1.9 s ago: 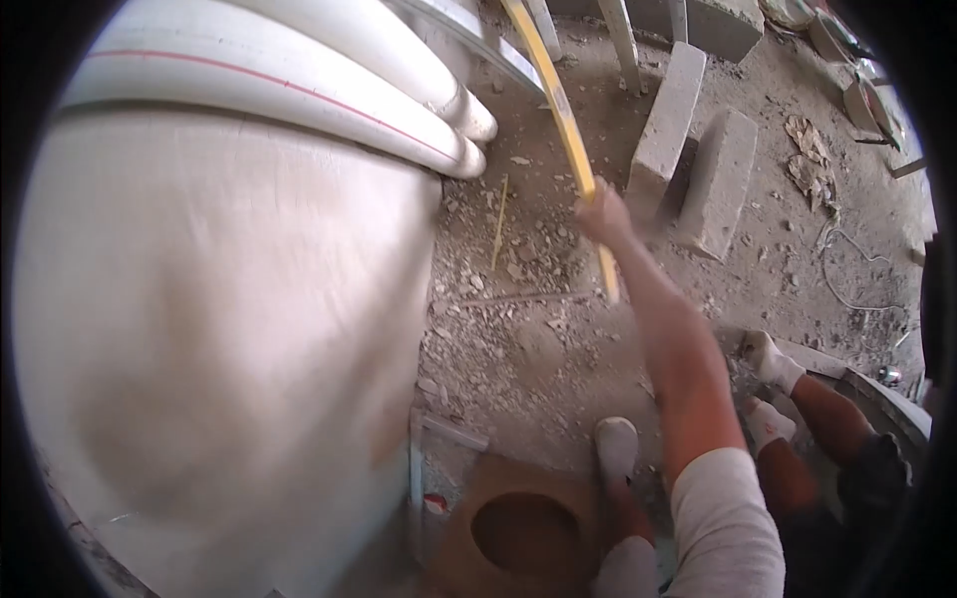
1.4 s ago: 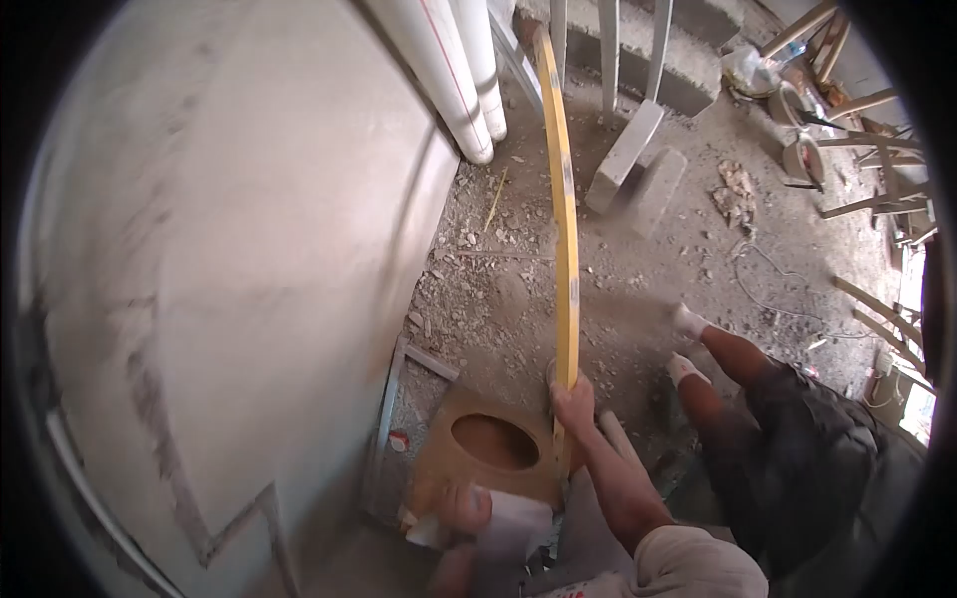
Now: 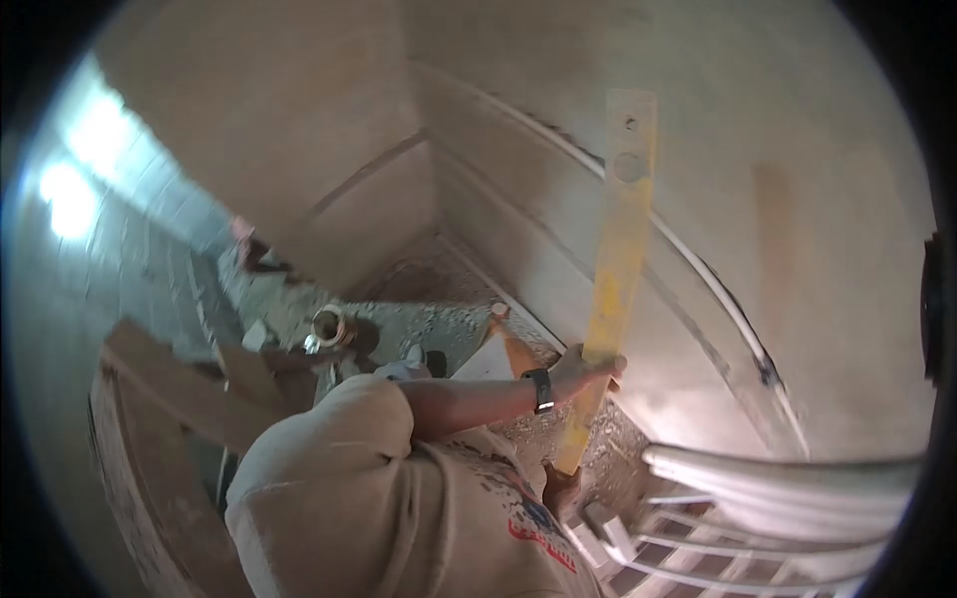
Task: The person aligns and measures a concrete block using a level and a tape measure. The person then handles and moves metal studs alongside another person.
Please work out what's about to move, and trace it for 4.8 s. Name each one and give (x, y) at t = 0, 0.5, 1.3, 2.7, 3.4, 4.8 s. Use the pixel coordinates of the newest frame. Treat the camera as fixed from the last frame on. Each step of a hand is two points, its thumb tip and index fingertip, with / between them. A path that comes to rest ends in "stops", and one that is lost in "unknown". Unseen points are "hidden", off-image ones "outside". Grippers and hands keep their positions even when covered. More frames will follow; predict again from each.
yellow spirit level: (603, 344) (421, 280) (403, 300) (396, 299) (399, 295) (420, 321)
left hand: (620, 362)/(621, 362) (421, 265)/(424, 274) (412, 303)/(412, 304) (398, 299)/(399, 298) (399, 296)/(401, 296) (488, 421)/(503, 424)
right hand: (543, 462)/(562, 467) (508, 418)/(514, 399) (462, 377)/(465, 365) (451, 374)/(456, 365) (451, 372)/(461, 364) (468, 379)/(475, 381)

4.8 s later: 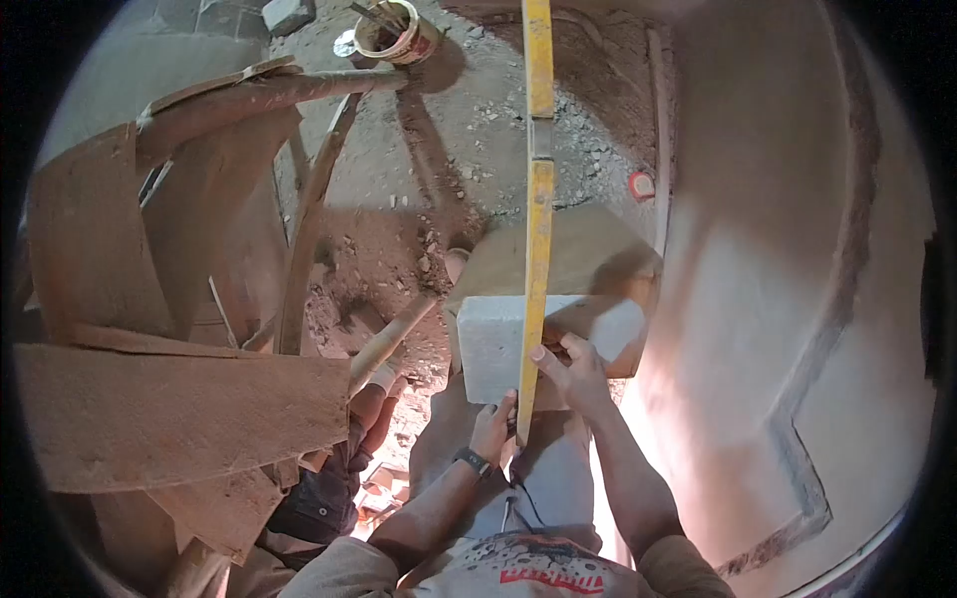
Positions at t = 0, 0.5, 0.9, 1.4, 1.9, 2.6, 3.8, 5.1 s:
yellow spirit level: (540, 141) (546, 144) (553, 146) (559, 143) stops
left hand: (505, 393)/(519, 401) (511, 392)/(533, 396) (520, 381)/(539, 385) (525, 384)/(545, 384) (525, 390)/(545, 394) stops
right hand: (534, 354)/(540, 343) (534, 363)/(529, 345) (536, 372)/(536, 355) (553, 369)/(544, 370) (558, 375)/(538, 362) (557, 383)/(542, 378) (557, 378)/(537, 366) (556, 376)/(538, 369)

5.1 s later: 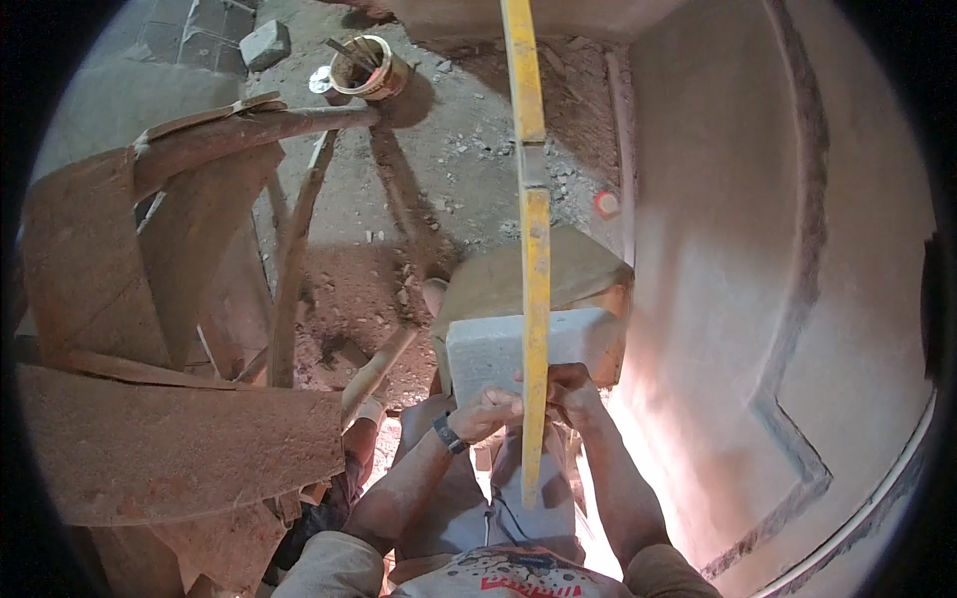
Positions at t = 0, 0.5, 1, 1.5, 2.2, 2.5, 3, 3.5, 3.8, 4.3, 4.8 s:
yellow spirit level: (532, 164) (538, 166) (646, 262) (624, 274) (561, 164) (549, 159) (528, 156) (529, 155) (529, 156) (511, 154) (295, 211)
left hand: (515, 407)/(535, 409) (525, 397)/(538, 386) (536, 401)/(528, 379) (601, 447)/(592, 404) (557, 425)/(546, 392) (544, 424)/(533, 391) (523, 410)/(521, 379) (514, 423)/(522, 395) (514, 426)/(520, 407) (507, 401)/(509, 386) (466, 429)/(476, 413)
right hand: (546, 387)/(528, 383) (535, 368)/(532, 330) (622, 406)/(631, 378) (610, 411)/(611, 392) (537, 346)/(543, 319) (528, 348)/(535, 321) (500, 340)/(508, 311) (495, 341)/(507, 310) (488, 341)/(502, 316) (649, 279)/(648, 267) (604, 214)/(614, 200)

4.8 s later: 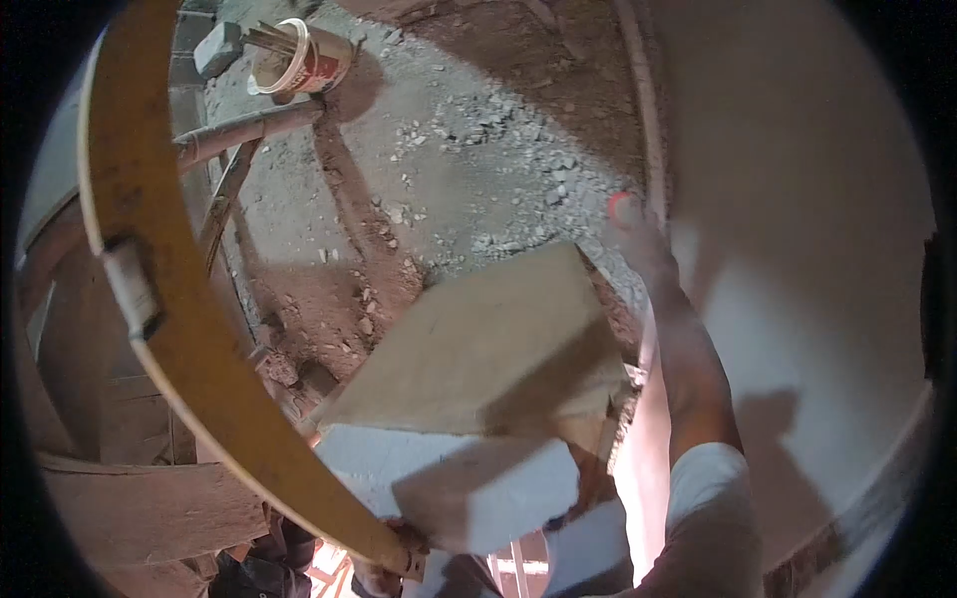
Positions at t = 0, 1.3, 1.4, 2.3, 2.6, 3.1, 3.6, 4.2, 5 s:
yellow spirit level: (149, 284) (258, 152) (266, 155) (160, 241) (210, 195) (284, 173) (300, 144) (168, 246) (222, 180)
red tape measure: (622, 208) (599, 226) (626, 246) outside outside outside hidden outside outside
left hand: (356, 549)/(385, 521) (370, 564)/(393, 513) (368, 566)/(398, 521) outside outside outside/(446, 597) (408, 565)/(442, 560) (368, 568)/(404, 558) (392, 570)/(427, 574)
right hand: (617, 229)/(635, 207) (592, 229)/(607, 208) (626, 250)/(634, 239) outside outside outside outside outside outside

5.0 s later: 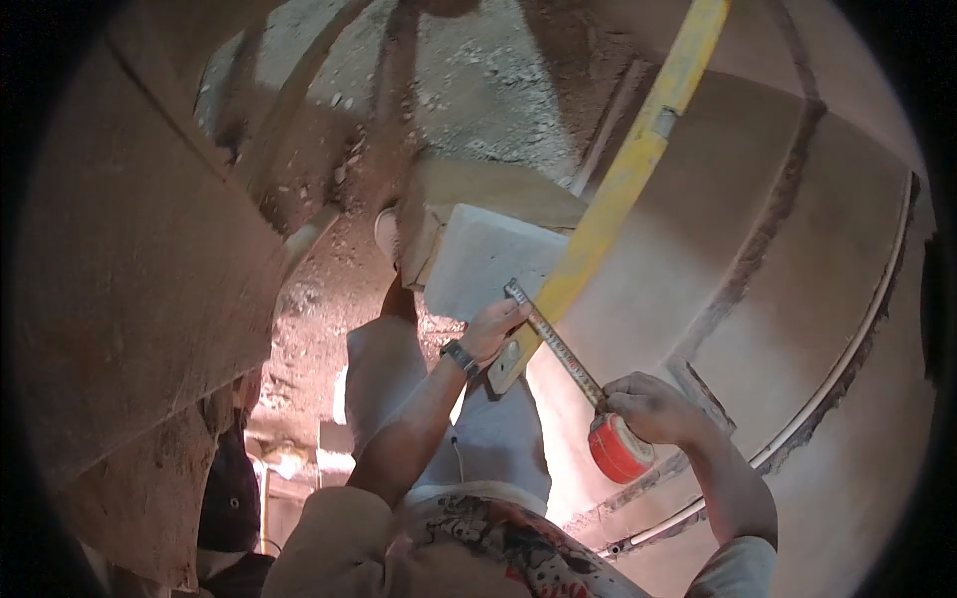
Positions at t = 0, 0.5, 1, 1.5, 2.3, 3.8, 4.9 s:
red tape measure: (621, 446) (598, 439) (586, 438) (581, 427) (589, 422) (578, 418) (579, 421)
right hand: (612, 414)/(601, 409) (596, 413)/(595, 410) (587, 418)/(583, 419) (589, 409)/(593, 410) (591, 408)/(591, 406) (587, 398)/(585, 403) (588, 399)/(590, 401)

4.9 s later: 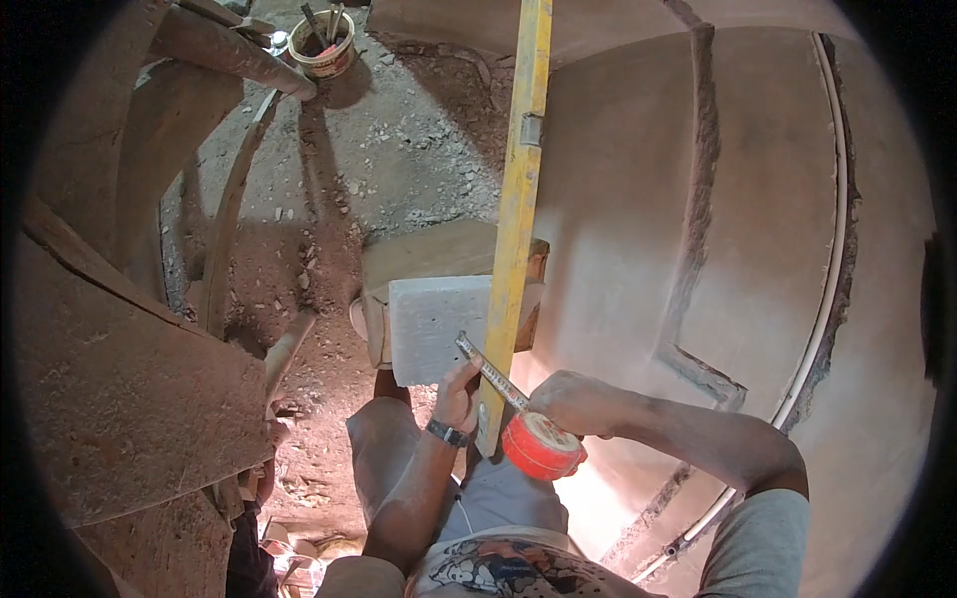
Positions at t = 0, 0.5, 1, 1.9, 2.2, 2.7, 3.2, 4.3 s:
yellow spirit level: (528, 130) (528, 129) (528, 130) (528, 129) (529, 129) (523, 130) (507, 137) (477, 161)
red tape measure: (543, 446) (542, 445) (541, 444) (540, 444) (539, 446) (533, 447) (514, 444) (516, 450)
right hand: (544, 422)/(550, 423) (548, 422)/(550, 420) (547, 422)/(549, 421) (544, 421)/(545, 421) (543, 421)/(546, 421) (544, 425)/(545, 424) (525, 436)/(527, 435) (515, 415)/(496, 425)

